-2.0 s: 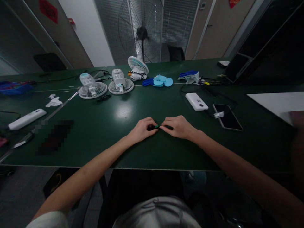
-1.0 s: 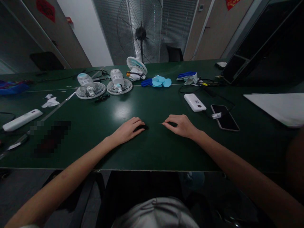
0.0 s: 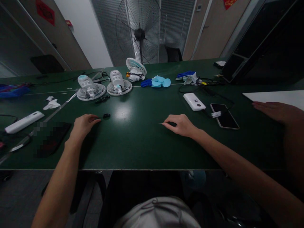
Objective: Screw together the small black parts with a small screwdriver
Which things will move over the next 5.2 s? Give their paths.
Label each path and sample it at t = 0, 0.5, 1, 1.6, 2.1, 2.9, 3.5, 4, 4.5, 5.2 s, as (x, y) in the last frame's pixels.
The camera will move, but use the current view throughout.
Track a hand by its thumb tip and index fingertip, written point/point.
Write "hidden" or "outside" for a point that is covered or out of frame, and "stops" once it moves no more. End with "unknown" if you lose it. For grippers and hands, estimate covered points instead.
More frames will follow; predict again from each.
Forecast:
small black plastic part: (106, 116) (106, 116) (106, 116) (107, 117) (106, 117) (106, 117) (106, 117) (107, 117) (121, 119) (150, 130)
left hand: (100, 121)/(98, 120) (99, 121)/(98, 121) (104, 116)/(104, 112) (107, 116)/(109, 114) (106, 115)/(107, 113) (107, 116)/(106, 113) (105, 116)/(105, 113) (106, 116)/(107, 113) (121, 120)/(122, 118) (153, 132)/(156, 125)

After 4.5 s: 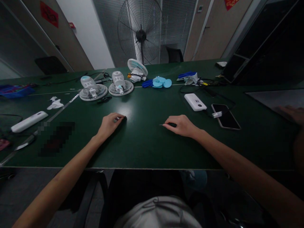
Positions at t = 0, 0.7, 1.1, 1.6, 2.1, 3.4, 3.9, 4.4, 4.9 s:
small black plastic part: (123, 119) (151, 129) (151, 128) (144, 127) (110, 115) stops
tiny green circuit board: hidden (156, 129) (155, 126) hidden hidden (101, 118) hidden hidden hidden
left hand: (123, 119)/(124, 118) (154, 132)/(157, 125) (154, 132)/(156, 125) (145, 130)/(148, 126) (111, 118)/(111, 114) (103, 114)/(103, 114) (97, 115)/(98, 112) (101, 114)/(99, 111) (105, 112)/(104, 108)

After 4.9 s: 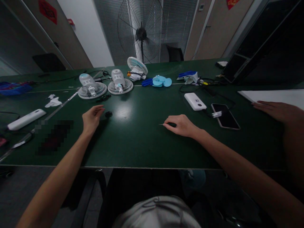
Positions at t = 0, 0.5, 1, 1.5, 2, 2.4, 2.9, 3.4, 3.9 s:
small black plastic part: (108, 114) (108, 114) (109, 114) (109, 115) (138, 122) (151, 127) (152, 126) (152, 127) (117, 118)
tiny green circuit board: hidden hidden hidden hidden (142, 122) (157, 126) hidden hidden hidden
left hand: (104, 111)/(103, 107) (106, 111)/(104, 108) (110, 113)/(109, 110) (111, 114)/(108, 110) (142, 124)/(142, 122) (157, 129)/(158, 128) (156, 130)/(158, 128) (155, 130)/(157, 127) (118, 121)/(119, 117)

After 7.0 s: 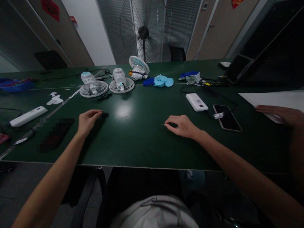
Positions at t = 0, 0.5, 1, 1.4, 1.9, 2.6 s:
small black plastic part: (105, 115) (105, 115) (105, 116) (126, 116) (154, 126) (153, 125)
left hand: (102, 113)/(101, 111) (104, 114)/(104, 113) (106, 116)/(107, 114) (127, 118)/(128, 115) (159, 128)/(161, 119) (158, 127)/(158, 125)

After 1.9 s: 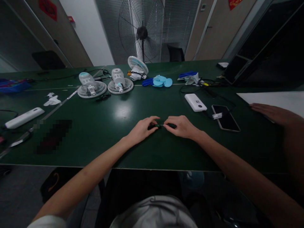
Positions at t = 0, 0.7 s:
left hand: (157, 129)/(160, 120) (157, 128)/(157, 126)

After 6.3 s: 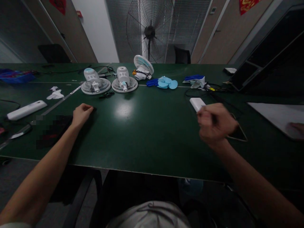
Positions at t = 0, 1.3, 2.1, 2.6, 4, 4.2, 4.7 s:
small black screwdriver: (205, 114) (165, 132) (174, 124) stops
small black plastic part: (93, 110) (147, 130) (143, 127) (101, 111) stops
left hand: (94, 109)/(91, 108) (153, 133)/(154, 131) (143, 130)/(146, 127) (100, 113)/(100, 109) stops
right hand: (192, 114)/(191, 108) (163, 133)/(162, 131) (169, 124)/(168, 124) stops

